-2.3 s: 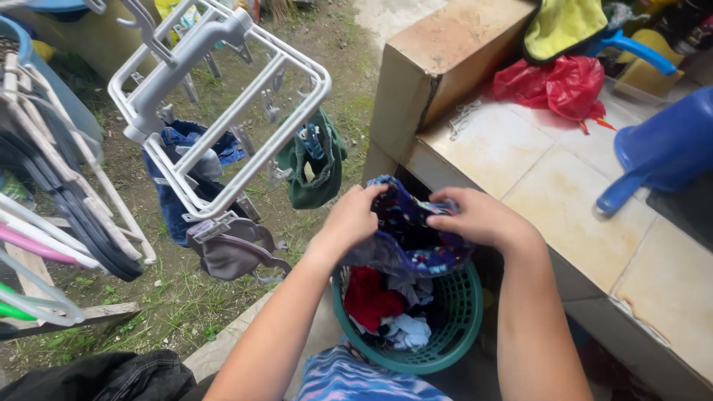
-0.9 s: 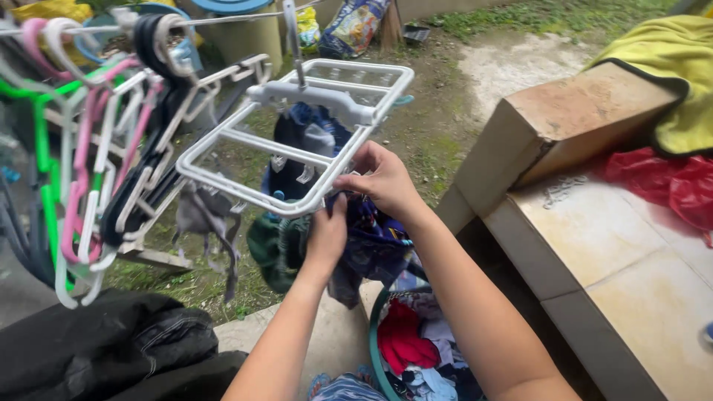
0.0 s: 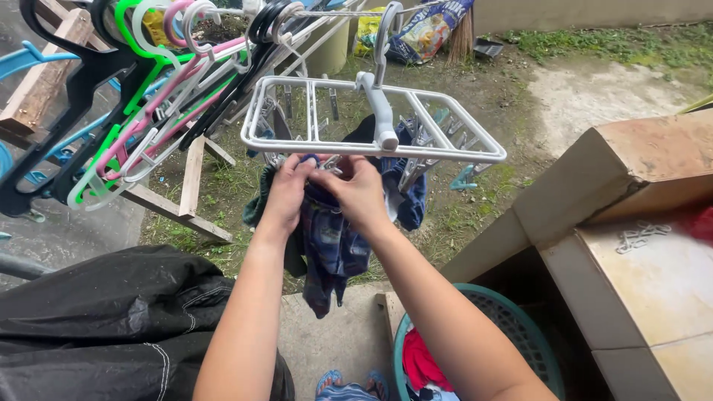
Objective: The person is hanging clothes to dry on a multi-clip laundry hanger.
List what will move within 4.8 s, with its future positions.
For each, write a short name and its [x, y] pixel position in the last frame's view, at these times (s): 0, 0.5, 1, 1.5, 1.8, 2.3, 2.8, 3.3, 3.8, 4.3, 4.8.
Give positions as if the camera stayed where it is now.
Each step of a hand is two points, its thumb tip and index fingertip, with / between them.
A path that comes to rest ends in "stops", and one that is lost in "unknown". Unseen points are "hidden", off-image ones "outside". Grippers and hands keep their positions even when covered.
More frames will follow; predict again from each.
white multi-clip laundry hanger: [373, 120] [398, 110] stops
navy patterned shorts: [332, 234] [347, 214] [450, 174] stops
small red garment: [423, 362] [423, 362] [423, 362] [424, 351] [473, 357] [507, 337] [474, 304] [519, 301] [361, 289] [377, 284] [389, 254]
left hand: [313, 161]/[323, 154] [381, 255]/[382, 244] [432, 329]/[439, 321] [425, 358]/[427, 344] [477, 355]/[475, 338] [537, 320]/[554, 304] [512, 302]/[511, 281] [506, 271]/[495, 260] [392, 249]/[388, 242] [376, 225]/[375, 217] [428, 280]/[424, 280]
right hand: [315, 172]/[322, 159] [373, 207]/[378, 174] [478, 346]/[477, 336] [431, 380]/[438, 372] [492, 349]/[487, 345] [559, 308]/[547, 304] [532, 289]/[530, 286] [534, 264]/[537, 258] [403, 218]/[399, 205] [393, 222]/[393, 216] [453, 271]/[447, 256]

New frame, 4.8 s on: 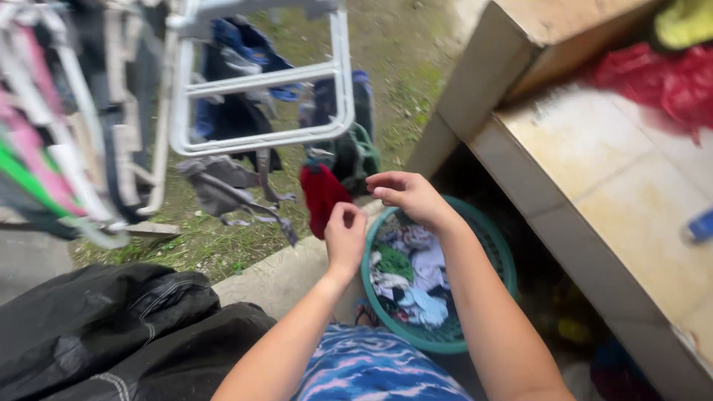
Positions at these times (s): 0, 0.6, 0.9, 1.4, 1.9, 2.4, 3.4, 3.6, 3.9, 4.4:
bright green underwear: [394, 263] [394, 263] [397, 258] [444, 228] [429, 231] [410, 209] [267, 233] [259, 226] [277, 225] [320, 215]
left hand: [360, 210]/[356, 211] [395, 268]/[396, 264] [390, 266]/[390, 259] [428, 243]/[427, 231] [445, 198]/[431, 172] [400, 209]/[398, 188] [247, 182]/[252, 184] [254, 174]/[257, 179] [265, 174]/[261, 172] [318, 173]/[304, 165]
right hand: [377, 193]/[369, 180] [419, 280]/[412, 271] [405, 277]/[408, 272] [485, 202]/[474, 201] [455, 204]/[453, 190] [429, 213]/[429, 197] [291, 181]/[285, 154] [278, 151]/[268, 143] [280, 148]/[276, 143] [329, 146]/[325, 131]

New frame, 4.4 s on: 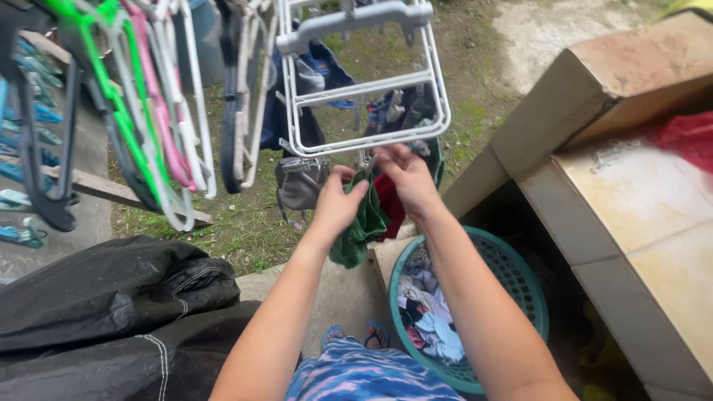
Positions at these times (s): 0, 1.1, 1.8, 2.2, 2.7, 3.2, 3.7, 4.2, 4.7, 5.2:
bright green underwear: [359, 223] [354, 191] stops
lavender underwear: [463, 284] [463, 284] [450, 285] [476, 257] [461, 239] [401, 221] [345, 252] [316, 217] [318, 218] [318, 176]
left hand: [364, 183]/[352, 173] [432, 297]/[422, 285] [424, 300]/[417, 290] [444, 263]/[443, 255] [446, 206]/[460, 217] [375, 206]/[372, 219] [345, 222]/[347, 229] [306, 192]/[310, 186] [312, 205]/[307, 182] [355, 240]/[349, 235]
right hand: [381, 158]/[378, 144] [452, 311]/[454, 305] [449, 308]/[457, 305] [488, 266]/[484, 260] [486, 230]/[491, 225] [432, 213]/[434, 222] [349, 189]/[346, 192] [315, 158]/[311, 155] [316, 152]/[315, 153] [367, 220]/[359, 221]

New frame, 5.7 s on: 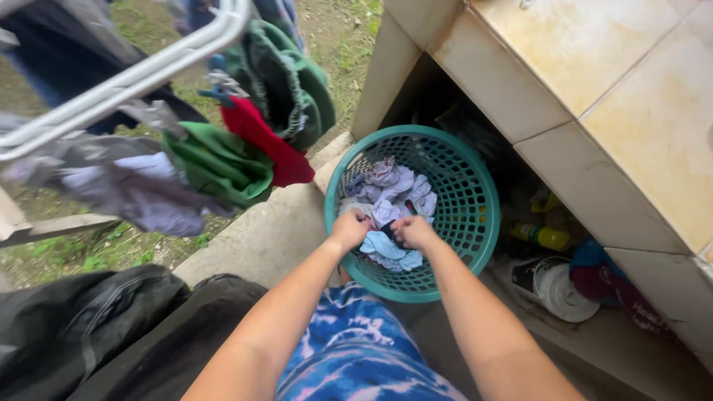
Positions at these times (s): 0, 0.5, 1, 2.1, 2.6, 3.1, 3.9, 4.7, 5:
light blue underwear: [390, 250] [395, 250] [376, 170] [255, 205] [146, 304] [156, 246] [167, 177] [33, 114] outside
left hand: [367, 222]/[363, 219] [374, 244]/[360, 216] [326, 161]/[314, 154] [247, 193]/[237, 189] [193, 210]/[201, 177] [186, 165]/[192, 154] [169, 80]/[184, 62] [154, 82]/[128, 66] [143, 76]/[124, 49]
right hand: [395, 228]/[391, 224] [394, 231]/[391, 234] [421, 131]/[408, 118] [272, 161]/[250, 147] [205, 161]/[220, 171] [149, 107]/[176, 35] [76, 25]/outside [89, 11]/outside [126, 17]/[117, 9]

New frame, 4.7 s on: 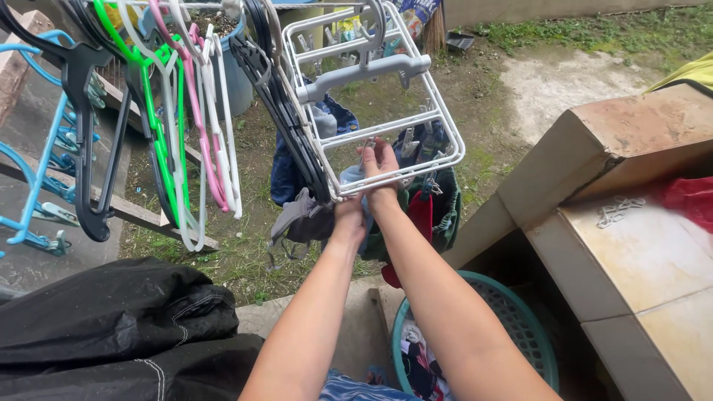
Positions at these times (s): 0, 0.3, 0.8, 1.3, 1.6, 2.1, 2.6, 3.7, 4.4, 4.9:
white multi-clip laundry hanger: [370, 95] [370, 95] [370, 95] [366, 94] [360, 88] [359, 101] [358, 114] [355, 96] [351, 118] [361, 111]
light blue underwear: [354, 189] [358, 180] [331, 202] stops
left hand: [363, 186]/[352, 172] [368, 183]/[364, 167] [356, 208]/[360, 217] [326, 110]/[306, 101] [309, 57]/[286, 50] [278, 57]/[255, 38] [263, 62]/[254, 61] [283, 120]/[273, 98] [279, 139]/[250, 85] [328, 163]/[302, 144]
right hand: [366, 148]/[369, 138] [374, 154]/[368, 148] [380, 212]/[380, 220] [347, 72]/[365, 52] [360, 24]/[369, 17] [364, 29]/[360, 21] [366, 30]/[359, 25] [376, 23]/[387, 5] [382, 27]/[389, 20] [373, 59]/[377, 52]

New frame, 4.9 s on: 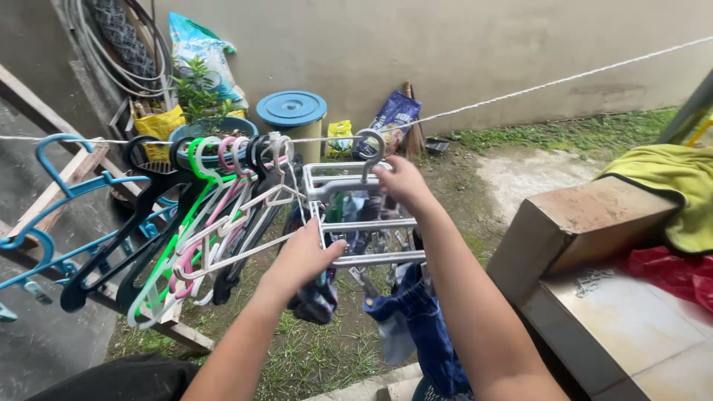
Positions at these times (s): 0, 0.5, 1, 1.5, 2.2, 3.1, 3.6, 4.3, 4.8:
white underwear: hidden hidden hidden hidden hidden outside [489, 358] [431, 333] [404, 351]
left hand: [343, 246]/[321, 232] [411, 258]/[399, 235] [436, 267]/[441, 245] [434, 326]/[443, 316] outside/[449, 395] outside/[444, 393] [469, 344]/[467, 336] [414, 315]/[421, 306] [394, 320]/[407, 326]
right hand: [375, 169]/[377, 164] [411, 226]/[408, 222] [466, 218]/[460, 208] [476, 246]/[467, 235] outside outside [510, 324]/[503, 324] [442, 301]/[433, 292] [447, 286]/[445, 271]

